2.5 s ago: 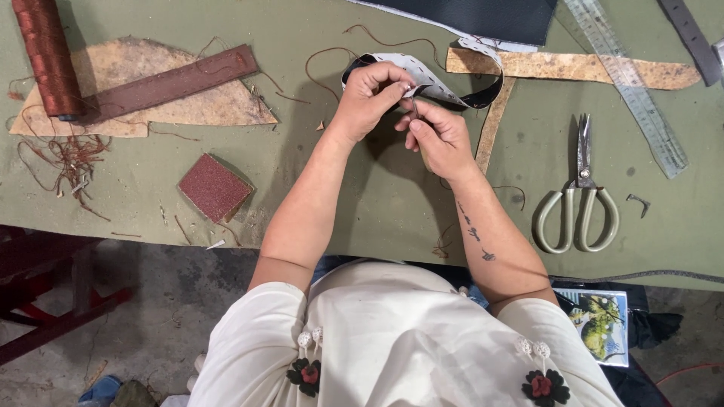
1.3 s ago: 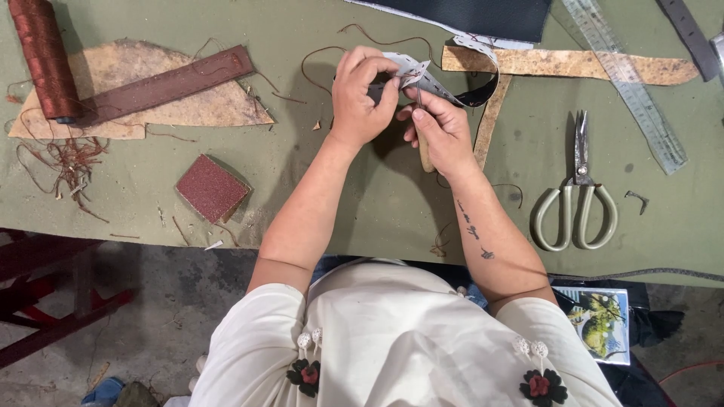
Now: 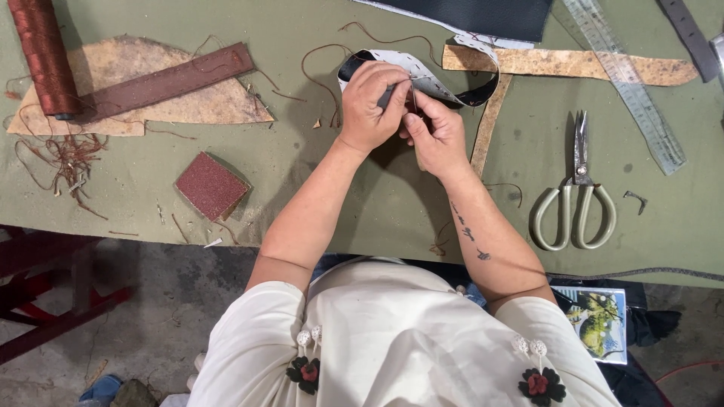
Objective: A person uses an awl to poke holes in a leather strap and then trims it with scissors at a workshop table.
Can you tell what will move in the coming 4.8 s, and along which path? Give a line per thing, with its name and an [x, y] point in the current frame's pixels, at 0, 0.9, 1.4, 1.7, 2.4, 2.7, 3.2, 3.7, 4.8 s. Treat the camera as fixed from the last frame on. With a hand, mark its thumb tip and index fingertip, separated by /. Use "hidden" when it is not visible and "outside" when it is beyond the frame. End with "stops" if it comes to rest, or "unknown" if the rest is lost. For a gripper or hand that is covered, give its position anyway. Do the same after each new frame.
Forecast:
awl with pale wooden handle: [416, 118] [416, 144] [409, 117] [414, 119] [425, 118] [422, 114] [409, 112] [408, 111] [491, 117]
left hand: [405, 80]/[406, 82] [392, 66]/[391, 78] [394, 64]/[392, 77] [367, 46]/[367, 60] [398, 69]/[397, 78] [386, 63]/[388, 71] [397, 74]/[394, 79] [399, 74]/[393, 84] [340, 37]/[346, 44]
right hand: [407, 115]/[406, 88] [406, 117]/[393, 89] [397, 120]/[400, 88] [399, 122]/[402, 90] [428, 108]/[425, 90] [413, 115]/[409, 107] [401, 115]/[396, 103] [401, 116]/[395, 105] [515, 80]/[512, 75]

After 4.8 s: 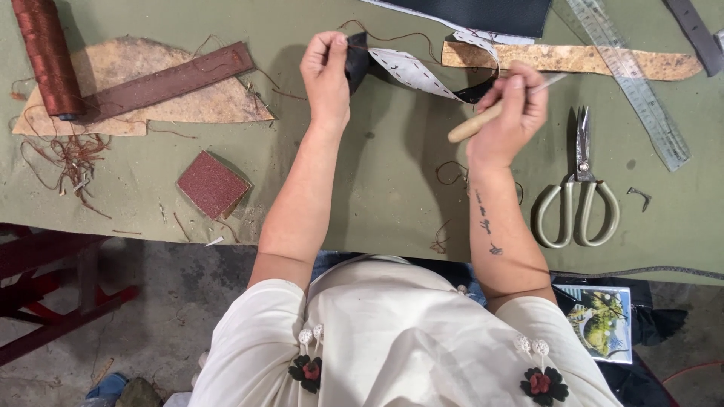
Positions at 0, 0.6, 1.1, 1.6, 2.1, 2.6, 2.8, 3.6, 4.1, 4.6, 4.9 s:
black leather strap with white stitched backing: [414, 72] [413, 73] [415, 72] [416, 73] [417, 76] [409, 72] [412, 68] [393, 71] [403, 84] [406, 110] [393, 110]
awl with pale wooden handle: [492, 114] [528, 103] [533, 104] [530, 107] [541, 109] [532, 116] stops
large scissors with grey-green handles: [581, 180] [581, 180] [581, 180] [581, 180] [581, 180] [581, 180] [581, 180] [601, 201] [456, 237] [421, 234] [402, 246]
left hand: [340, 36]/[346, 43] [342, 41]/[343, 30] [364, 49]/[367, 43] [366, 53]/[372, 47] [383, 78]/[391, 73] [392, 106]/[406, 95] [384, 95]/[404, 79] [365, 145]/[364, 121] [360, 137]/[360, 111] [372, 138]/[362, 152] [375, 147]/[374, 155]
right hand: [515, 77]/[512, 72] [567, 67]/[590, 53] [576, 65]/[601, 50] [588, 65]/[655, 79] [505, 95]/[561, 73] [481, 155]/[514, 129] [530, 181]/[564, 165] [571, 222]/[591, 226] [477, 279]/[420, 250] [441, 282]/[395, 244] [420, 288]/[388, 266]

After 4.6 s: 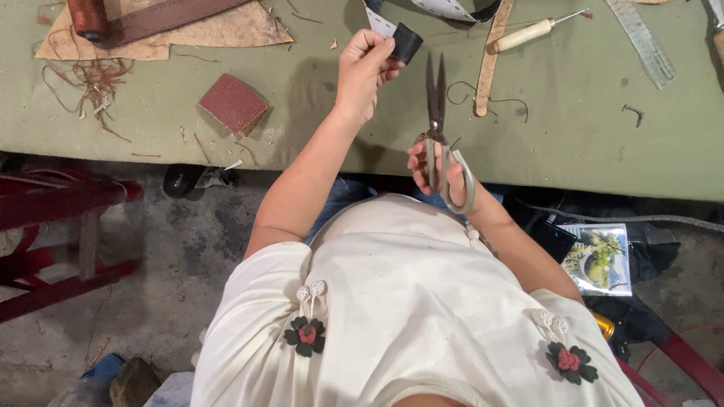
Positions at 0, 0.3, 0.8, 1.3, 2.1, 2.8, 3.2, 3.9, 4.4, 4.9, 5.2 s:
black leather strap with white stitched backing: [424, 7] [414, 1] [414, 9] [411, 10] [414, 15] [417, 24] [422, 31] [416, 6] [406, 27] [393, 33] [385, 35]
large scissors with grey-green handles: [437, 136] [419, 145] [424, 142] [425, 141] [430, 130] [434, 131] [439, 131] [548, 117] [588, 100] [530, 107] [462, 147]
left hand: [391, 41]/[382, 55] [395, 45]/[395, 51] [398, 55]/[398, 67] [405, 65]/[402, 75] [415, 80]/[408, 89] [422, 87]/[413, 98] [424, 90]/[422, 101] outside [354, 7]/outside [394, 62]/[401, 59] [413, 73]/[411, 34]
right hand: [459, 165]/[410, 152] [441, 167]/[405, 173] [445, 161]/[408, 170] [443, 158]/[409, 168] [426, 171]/[412, 137] [440, 172]/[415, 140] [447, 166]/[421, 152] [522, 125]/[525, 114] [562, 116]/[585, 135] [543, 122]/[492, 119] [469, 172]/[438, 162]

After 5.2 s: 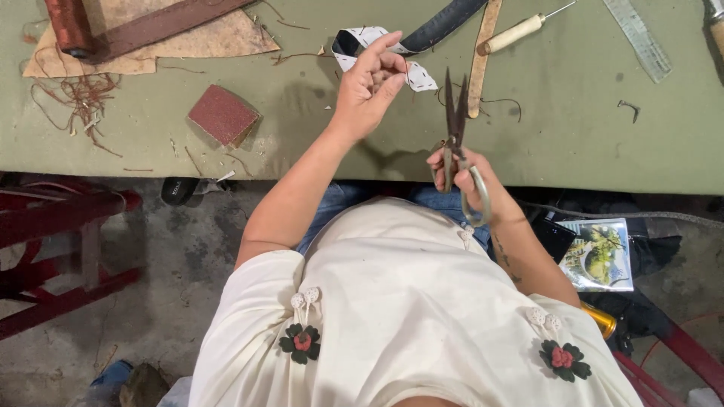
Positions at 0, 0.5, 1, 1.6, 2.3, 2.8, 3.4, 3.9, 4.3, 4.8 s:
large scissors with grey-green handles: [455, 149] [443, 153] [434, 159] [435, 150] [438, 147] [439, 148] [438, 150] [495, 111] [544, 91] [534, 85]
left hand: [401, 76]/[397, 37] [394, 82]/[414, 75] [389, 57]/[388, 68] [407, 75]/[405, 86] [421, 95]/[418, 109] [425, 105]/[421, 116] [424, 108]/[420, 118] [402, 95]/[400, 102] [297, 22]/[296, 16] [363, 67]/[362, 61]
right hand: [462, 176]/[431, 165] [450, 175]/[423, 171] [440, 172]/[416, 178] [440, 157]/[418, 173] [450, 158]/[422, 174] [471, 167]/[418, 166] [470, 173]/[420, 167] [486, 130]/[469, 131] [528, 115]/[548, 110] [542, 48]/[563, 27]

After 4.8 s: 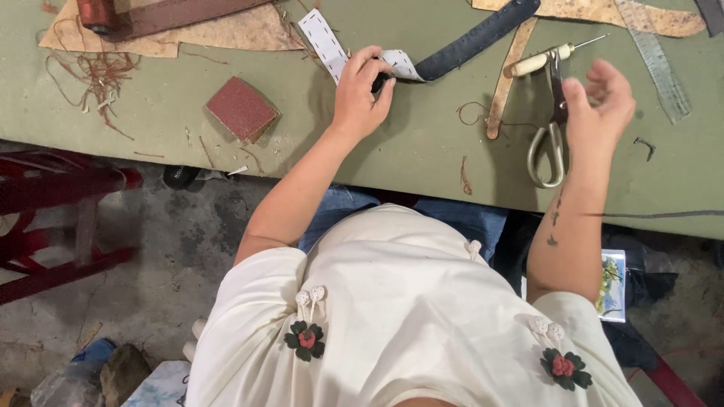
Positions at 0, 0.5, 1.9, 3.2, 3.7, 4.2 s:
black leather strap with white stitched backing: [402, 64] [412, 73] [404, 40] [426, 58] hidden hidden
left hand: [390, 79]/[389, 73] [395, 86]/[393, 79] [396, 72]/[383, 45] [265, 34]/[278, 22] [279, 4]/outside [273, 8]/outside
right hand: [569, 81]/[593, 63] outside [419, 108]/[416, 109] [553, 80]/[550, 53] unknown

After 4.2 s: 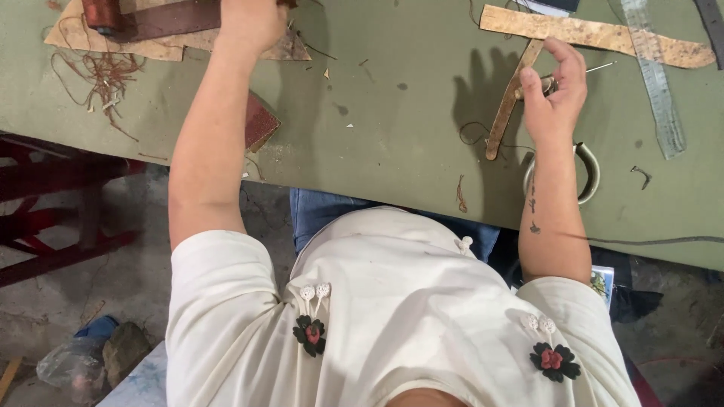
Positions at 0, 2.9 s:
brown leather strap: [187, 17] outside
left hand: [282, 12]/outside outside
right hand: [526, 68]/[545, 41] [482, 99]/[480, 96]

